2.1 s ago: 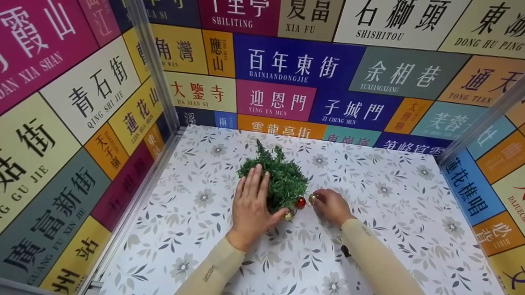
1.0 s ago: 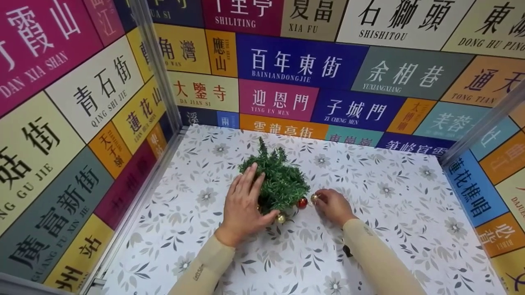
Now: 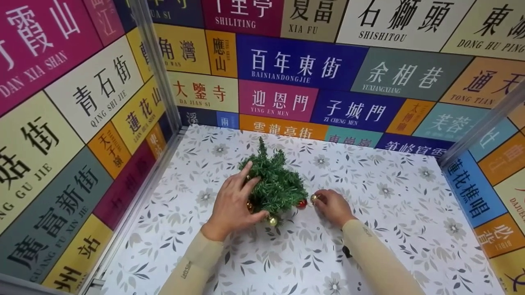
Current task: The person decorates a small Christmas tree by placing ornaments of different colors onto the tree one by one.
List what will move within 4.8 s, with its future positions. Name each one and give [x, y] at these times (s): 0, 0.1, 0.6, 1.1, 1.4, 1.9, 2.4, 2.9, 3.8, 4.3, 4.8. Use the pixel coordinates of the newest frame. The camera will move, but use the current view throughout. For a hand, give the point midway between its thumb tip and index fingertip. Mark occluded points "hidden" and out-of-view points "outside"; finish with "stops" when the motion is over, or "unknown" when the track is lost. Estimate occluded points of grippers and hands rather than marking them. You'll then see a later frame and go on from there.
glittery gold ball ornament: [314, 198] [314, 198] [314, 198] [314, 198] [314, 198] [314, 198] [314, 199] [318, 196] [320, 196] [313, 200] [302, 206]
left hand: [269, 191] [268, 191] [266, 191] [264, 191] [262, 191] [260, 192] [262, 192] [263, 192] [264, 190] [270, 189] [290, 201]
right hand: [319, 194] [318, 194] [319, 194] [318, 195] [318, 194] [318, 194] [319, 195] [322, 192] [325, 192] [319, 197] [308, 202]

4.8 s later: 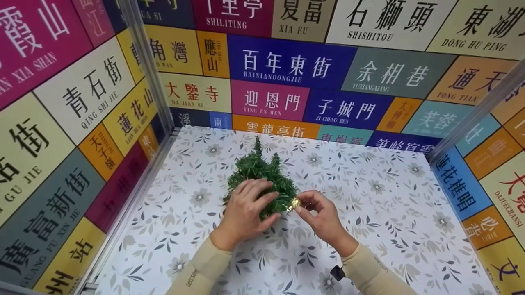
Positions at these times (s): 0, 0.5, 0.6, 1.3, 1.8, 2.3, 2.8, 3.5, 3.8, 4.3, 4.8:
glittery gold ball ornament: [295, 202] [292, 206] [291, 208] [290, 221] [281, 221] [279, 218] stops
left hand: [284, 198] [284, 205] [282, 206] [275, 211] [275, 209] [276, 210] [274, 205] [275, 201] stops
right hand: [301, 199] [299, 204] [298, 205] [289, 217] [281, 216] [280, 216] [285, 208] stops

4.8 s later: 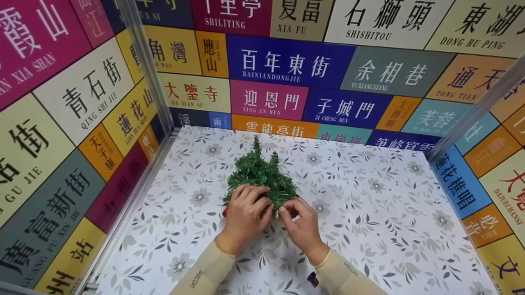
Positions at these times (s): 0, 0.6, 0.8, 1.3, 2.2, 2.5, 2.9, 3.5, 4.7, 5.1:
glittery gold ball ornament: [278, 215] [278, 212] [278, 213] [275, 218] [275, 219] [269, 222] stops
left hand: [275, 199] [276, 198] [276, 198] [274, 199] [277, 197] [274, 197] [270, 195] [268, 194] stops
right hand: [285, 205] [288, 202] [287, 202] [283, 210] [286, 208] [291, 207] [303, 208] [319, 208] [301, 196] [301, 197]

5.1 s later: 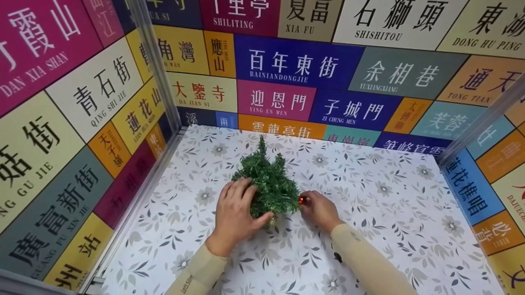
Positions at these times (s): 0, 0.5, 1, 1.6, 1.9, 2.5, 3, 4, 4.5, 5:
left hand: [269, 196] [265, 197] [259, 197] [256, 197] stops

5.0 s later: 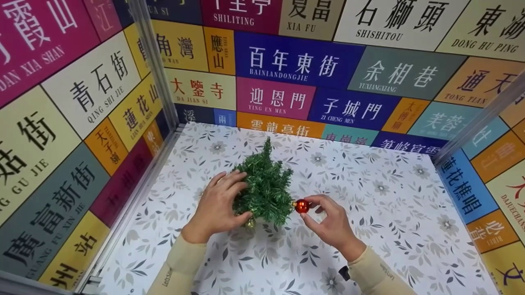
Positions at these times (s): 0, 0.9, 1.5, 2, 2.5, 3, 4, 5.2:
shiny red ball ornament: [301, 206] [294, 212] [291, 215] [289, 216] [289, 217] [287, 230] [278, 231] [282, 230]
left hand: [255, 195] [259, 193] [267, 195] [283, 208] [282, 209] [280, 210] [282, 214] [280, 214]
right hand: [308, 204] [301, 209] [297, 212] [296, 213] [297, 214] [294, 223] [288, 219] [294, 216]

